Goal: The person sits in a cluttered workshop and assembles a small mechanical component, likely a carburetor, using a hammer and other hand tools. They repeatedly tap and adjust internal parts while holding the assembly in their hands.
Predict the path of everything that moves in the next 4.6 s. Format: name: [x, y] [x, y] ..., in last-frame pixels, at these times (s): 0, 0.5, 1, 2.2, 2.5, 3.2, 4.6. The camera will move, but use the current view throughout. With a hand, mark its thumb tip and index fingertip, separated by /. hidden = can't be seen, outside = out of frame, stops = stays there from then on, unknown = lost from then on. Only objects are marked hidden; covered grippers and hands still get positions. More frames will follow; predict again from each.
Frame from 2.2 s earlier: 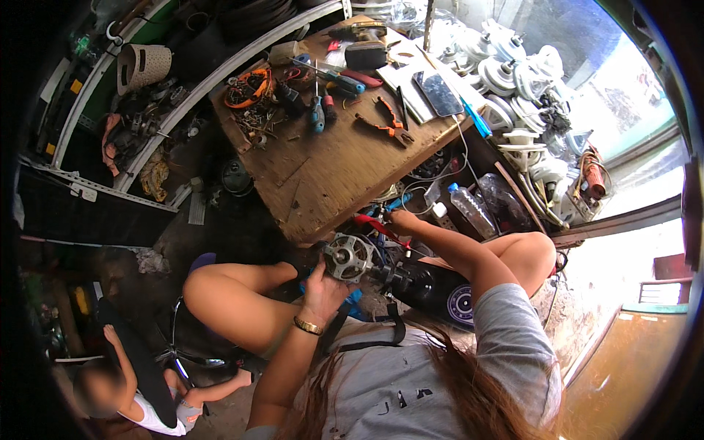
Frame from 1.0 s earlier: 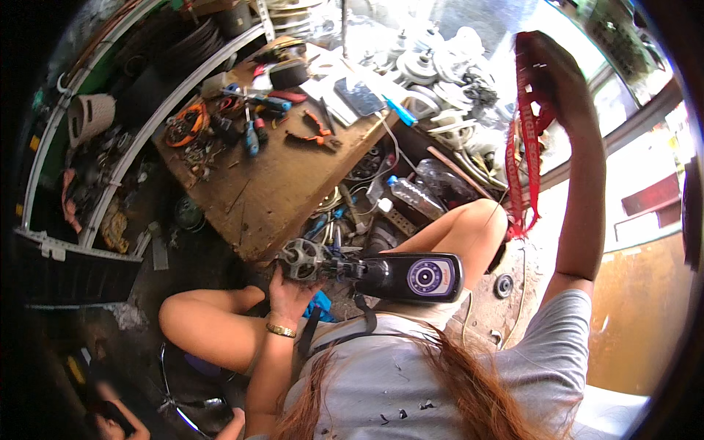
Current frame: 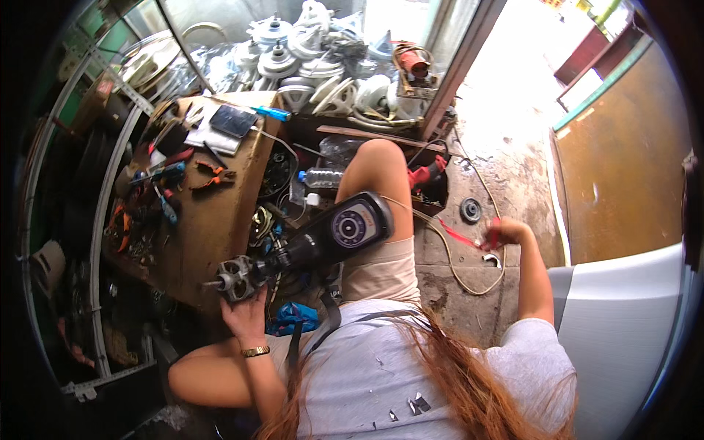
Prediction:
metal fan motor with black stand: [238, 278] [254, 279] [263, 270] [264, 267] [267, 267] [262, 256] [257, 251]
red lanyard strap: [468, 236] [445, 247] stops
claw hammer with wooden handle: hidden hidden hidden [309, 197] [303, 170] [204, 212] [208, 221]
left hand: [223, 291]/[231, 269] [238, 293]/[249, 271] [241, 283]/[257, 263] [243, 283]/[247, 257] [245, 284]/[247, 260] [240, 274]/[244, 251] [237, 259]/[251, 239]
right hand: [495, 225]/[492, 232] [470, 133]/[473, 130] [304, 230]/[303, 227] [313, 189]/[315, 187] [310, 172]/[312, 165] [230, 233]/[219, 223] [220, 221]/[207, 218]

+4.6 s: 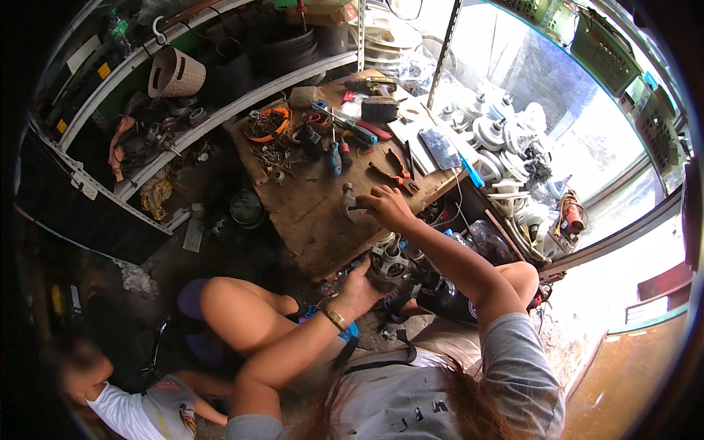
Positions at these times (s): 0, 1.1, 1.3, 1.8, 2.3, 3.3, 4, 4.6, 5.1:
red and black handled screwdriver: [345, 153] [345, 153] [345, 153] [354, 143] [426, 189] [420, 231] [366, 225] hidden hidden
right hand: [370, 211]/[362, 199] [390, 250]/[395, 244] [387, 256]/[387, 241] [347, 147]/[356, 140] [427, 188]/[432, 171] [418, 232]/[422, 217] [372, 237]/[366, 218] [406, 216]/[402, 200] [421, 231]/[413, 216]

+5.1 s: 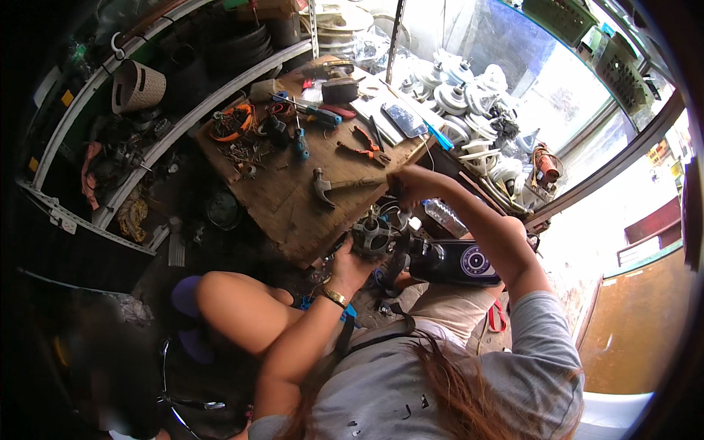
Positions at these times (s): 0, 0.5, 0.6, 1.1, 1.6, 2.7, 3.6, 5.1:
metal fan motor with black stand: [373, 236] [370, 234] [368, 237] [366, 235] [369, 230] [381, 218] [370, 228] [326, 245]
left hand: [348, 231]/[367, 223] [347, 228]/[365, 218] [349, 229]/[367, 218] [345, 229]/[364, 217] [346, 223]/[367, 216] [322, 208]/[379, 215] [362, 254]/[365, 216] [318, 242]/[316, 234]
right hand: [397, 199]/[387, 186] [373, 217]/[350, 206] [375, 223]/[360, 216] [366, 224]/[370, 211] [380, 248]/[379, 202] [390, 233]/[388, 187] [383, 226]/[373, 197] [362, 253]/[361, 265]

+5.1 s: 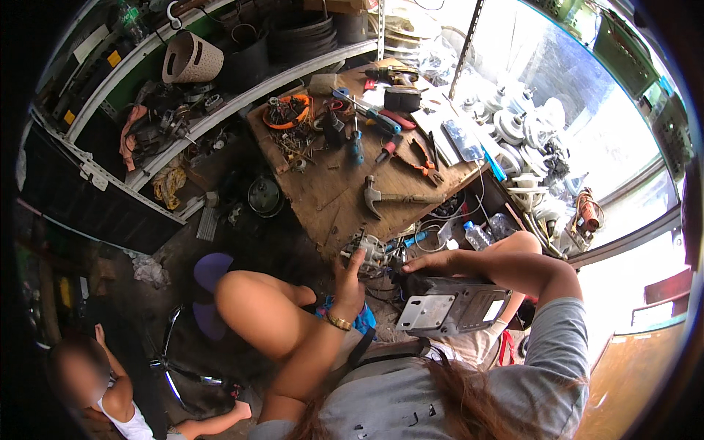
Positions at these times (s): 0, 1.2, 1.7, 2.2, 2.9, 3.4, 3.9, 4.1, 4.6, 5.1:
metal fan motor with black stand: [366, 254] [365, 256] [366, 252] [368, 251] [370, 251] [367, 249] [365, 252] [366, 248] [361, 239] hidden
left hand: [360, 251]/[359, 241] [362, 249]/[354, 243] [363, 250]/[351, 243] [362, 246]/[351, 243] [361, 245]/[351, 242] [361, 243]/[352, 238] [360, 242]/[356, 236] [356, 240]/[352, 236] [351, 233]/[347, 228] [348, 240]/[341, 231]
right hand: [401, 269]/[395, 279] [376, 204]/[377, 199] [341, 167]/[343, 169] [394, 225]/[399, 231] [391, 238]/[397, 233] [386, 239]/[391, 229] [556, 356]/[461, 407] [588, 394]/[522, 419] [535, 402]/[479, 397] outside

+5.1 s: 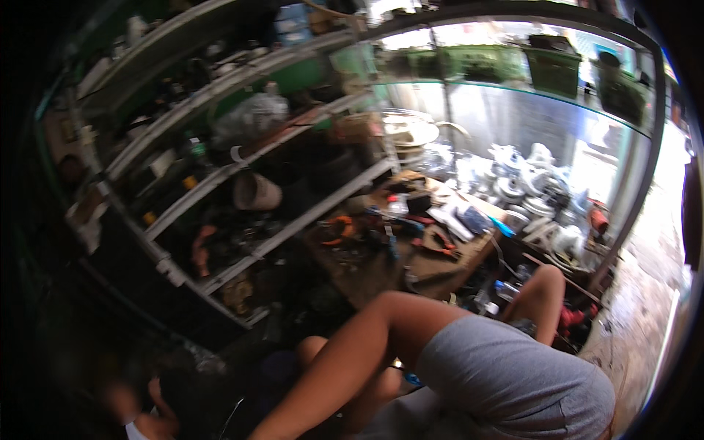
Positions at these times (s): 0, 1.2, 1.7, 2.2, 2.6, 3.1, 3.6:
left hand: [397, 317]/[393, 315] [419, 319]/[411, 323] [419, 320]/[408, 321] [418, 319]/[406, 321] [421, 320]/[399, 322] [421, 320]/[397, 324] [418, 319]/[392, 324]
right hand: outside [360, 257]/[361, 256] [370, 262]/[371, 260] [368, 262]/[368, 261] [370, 267]/[370, 263] [377, 268]/[375, 264] [369, 291]/[368, 289]

